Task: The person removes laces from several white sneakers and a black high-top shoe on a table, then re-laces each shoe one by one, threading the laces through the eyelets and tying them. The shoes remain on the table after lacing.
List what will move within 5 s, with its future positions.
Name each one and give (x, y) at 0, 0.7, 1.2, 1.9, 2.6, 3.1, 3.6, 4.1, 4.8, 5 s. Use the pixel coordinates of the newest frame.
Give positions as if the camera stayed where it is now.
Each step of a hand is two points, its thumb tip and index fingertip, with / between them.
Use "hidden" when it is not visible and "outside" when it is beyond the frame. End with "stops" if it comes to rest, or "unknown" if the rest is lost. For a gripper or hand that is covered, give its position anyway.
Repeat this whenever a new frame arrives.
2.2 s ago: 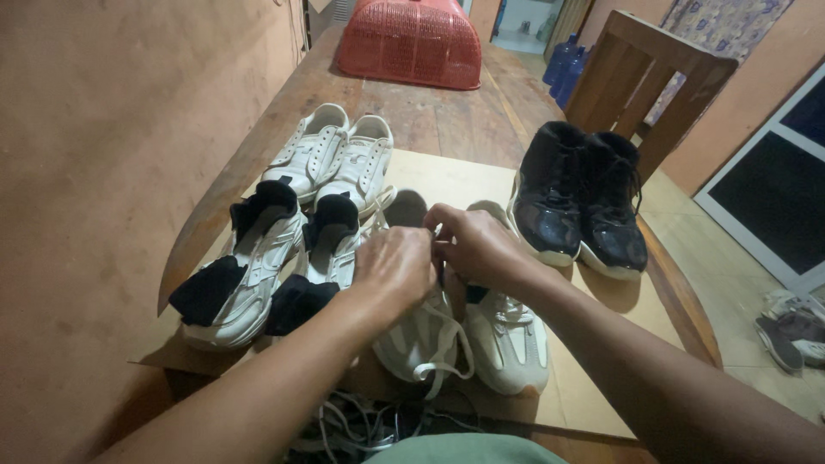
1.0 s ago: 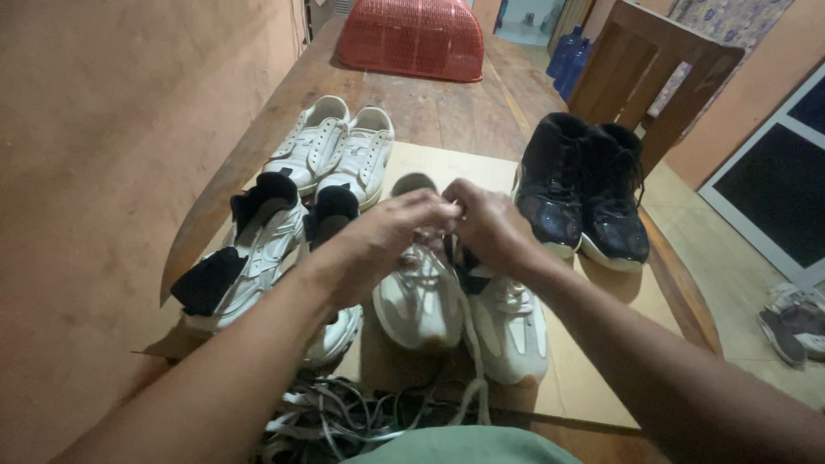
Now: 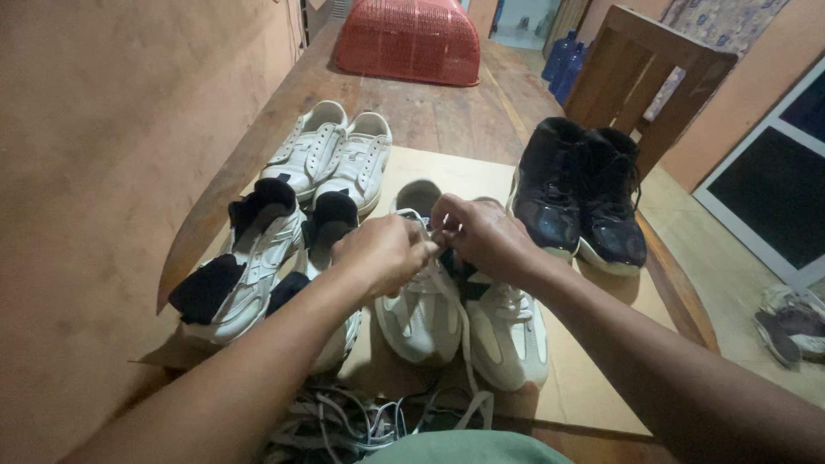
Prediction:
flat white shoelace: (441, 277) (426, 267) (458, 186) (449, 227) (449, 256) (445, 247) (439, 265) (438, 292) (421, 269) (433, 269)
left hand: (429, 250)/(420, 265) (444, 246)/(408, 228) (482, 83)/(497, 89) (490, 170)/(490, 165) (405, 273)/(397, 266) (415, 269)/(411, 250) (421, 268)/(416, 256) (415, 264)/(407, 264) (416, 262)/(424, 238) (416, 268)/(431, 244)
right hand: (444, 236)/(442, 227) (443, 238)/(442, 223) (449, 238)/(446, 217) (450, 208)/(442, 217) (512, 207)/(542, 174) (484, 235)/(488, 208) (441, 244)/(443, 239) (420, 280)/(429, 262) (425, 257)/(427, 260) (431, 253)/(433, 267)

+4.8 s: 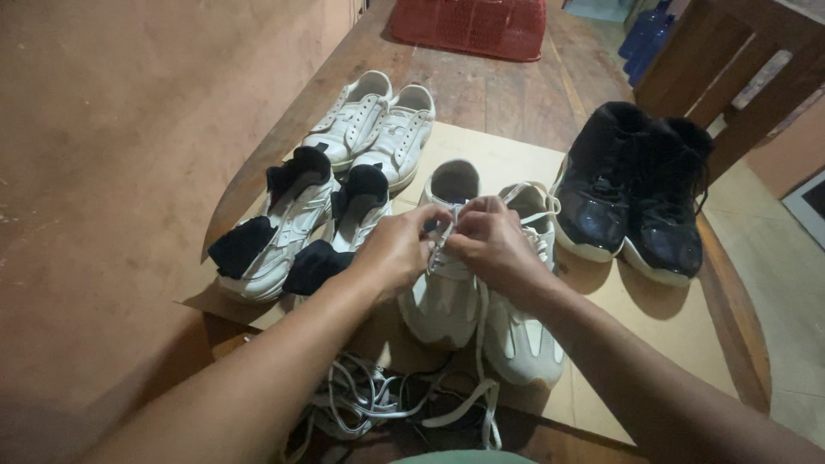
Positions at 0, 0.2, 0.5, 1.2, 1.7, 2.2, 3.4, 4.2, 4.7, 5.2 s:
flat white shoelace: (441, 251) (453, 253) (435, 253) (451, 256) (440, 246) (445, 238) (445, 240) (433, 250) (434, 251) (457, 235)
left hand: (436, 244)/(448, 220) (435, 250)/(454, 228) (425, 247)/(435, 231) (444, 261)/(437, 261) (419, 265)/(420, 235) (410, 236)/(410, 222) (434, 235)/(423, 207) (429, 225)/(418, 198) (437, 222)/(416, 197) (433, 218)/(415, 201)
right hand: (446, 240)/(449, 243) (453, 237)/(453, 251) (447, 259)/(448, 252) (465, 246)/(464, 238) (440, 200)/(443, 196) (466, 200)/(462, 190) (434, 261)/(444, 269) (414, 236)/(420, 240) (438, 251)/(449, 240) (529, 126)/(523, 153)

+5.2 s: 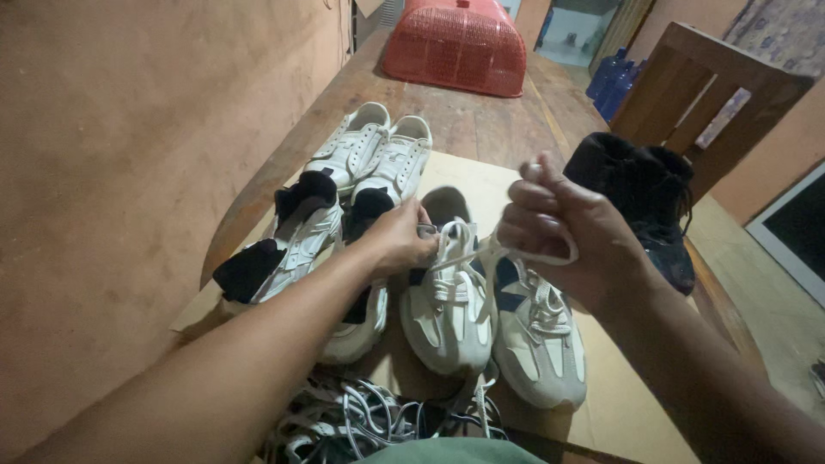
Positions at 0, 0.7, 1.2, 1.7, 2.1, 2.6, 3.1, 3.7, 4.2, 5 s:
flat white shoelace: (480, 255) (481, 263) (450, 257) (433, 254) (443, 314) (465, 311) (445, 302) (449, 272) (469, 284) (463, 276)
left hand: (441, 243)/(422, 227) (444, 243)/(436, 232) (461, 136)/(456, 158) (433, 91)/(434, 108) (460, 311)/(453, 228) (465, 284)/(457, 266) (478, 251)/(461, 272) (495, 194)/(491, 187) (469, 290)/(457, 256) (467, 253)/(465, 267)
right hand: (545, 153)/(541, 177) (532, 170)/(531, 180) (532, 232)/(547, 231) (482, 284)/(474, 273) (469, 282)/(456, 270) (485, 266)/(473, 244) (466, 301)/(462, 260) (478, 269)/(472, 259) (476, 256)/(486, 254) (476, 247)/(474, 238)

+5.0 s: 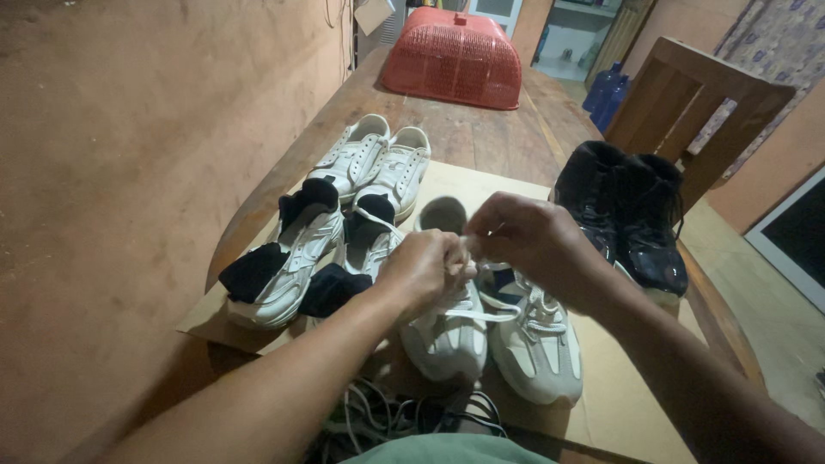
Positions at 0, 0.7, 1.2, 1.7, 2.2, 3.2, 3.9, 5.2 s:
flat white shoelace: (464, 277) (475, 240) (465, 266) (490, 247) (498, 250) (501, 267) (472, 255) (471, 262)
left hand: (467, 255)/(466, 269) (493, 278)/(478, 273) (506, 231)/(501, 222) (484, 228)/(490, 233) (486, 246)/(495, 228) (463, 315)/(450, 289) (437, 322)/(445, 272) (460, 324)/(450, 264)
right hand: (476, 248)/(474, 240) (507, 199)/(504, 201) (495, 242)/(483, 236) (495, 233)/(485, 229) (522, 231)/(516, 218) (557, 209)/(559, 194) (459, 303)/(457, 298) (519, 211)/(497, 203)

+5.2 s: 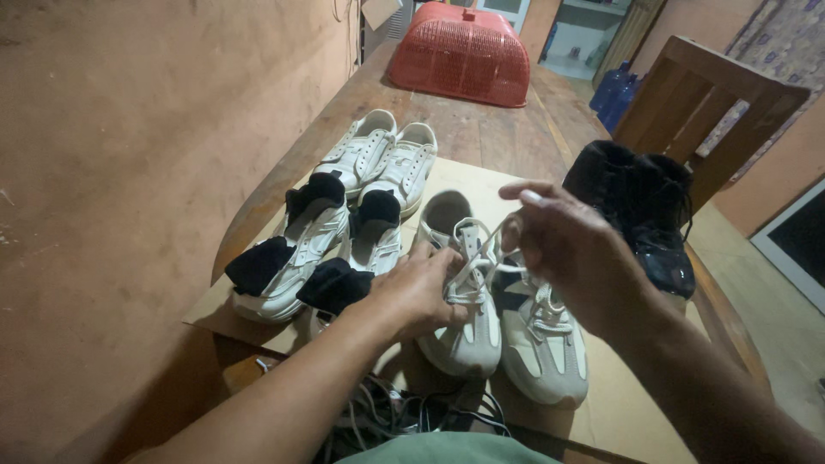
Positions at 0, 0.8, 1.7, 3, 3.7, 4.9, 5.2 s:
white and grey sneaker with navy panels: (460, 291) (457, 298) (456, 299) (461, 298) (453, 300) (448, 306) (443, 303)
flat white shoelace: (481, 260) (483, 244) (485, 266) (481, 276) (462, 293) (458, 228) (450, 257)
left hand: (467, 322)/(458, 261) (496, 186)/(496, 188) (497, 233)/(512, 239) (490, 292)/(484, 287) (476, 261)/(470, 280) (470, 269)/(461, 284) (441, 159)/(463, 190)
right hand: (532, 209)/(508, 201) (475, 262)/(454, 255) (507, 233)/(502, 245) (491, 280)/(473, 262) (491, 291)/(462, 258) (481, 230)/(466, 206) (468, 297)/(460, 271)

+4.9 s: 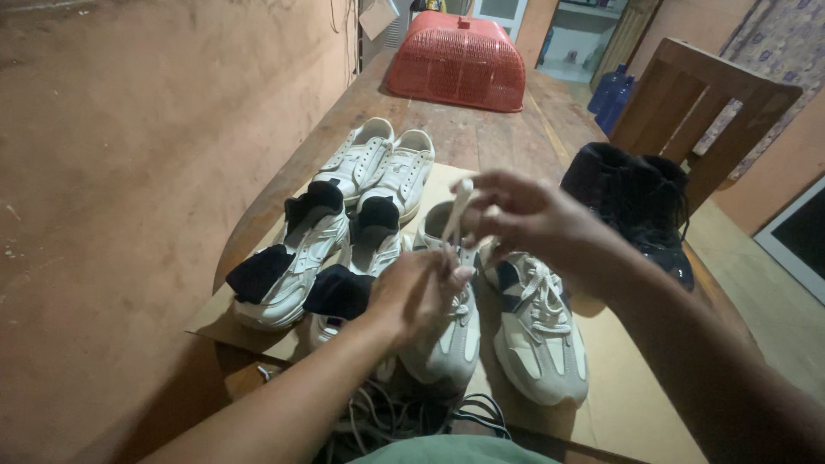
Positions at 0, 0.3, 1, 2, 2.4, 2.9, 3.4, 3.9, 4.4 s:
white and grey sneaker with navy panels: (445, 309) (439, 307) (440, 310) (448, 304) (448, 286) (453, 287) (445, 269) (456, 289) (449, 296)
flat white shoelace: (452, 232) (444, 260) (443, 242) (450, 290) (487, 196) (509, 140) (467, 186) (461, 225) (483, 212)
left hand: (466, 272)/(457, 287) (433, 165)/(455, 195) (446, 243)/(441, 244) (439, 336)/(424, 277) (467, 328)/(414, 268) (466, 254)/(450, 270) (451, 84)/(485, 127) (483, 313)/(483, 266) (435, 212)/(450, 225)
right hand: (474, 234)/(459, 211) (464, 300)/(456, 274) (475, 208)/(460, 207) (464, 277)/(458, 294) (537, 123)/(534, 127) (603, 59)/(575, 65) (460, 246)/(449, 253) (474, 158)/(467, 177) (503, 124)/(489, 152)

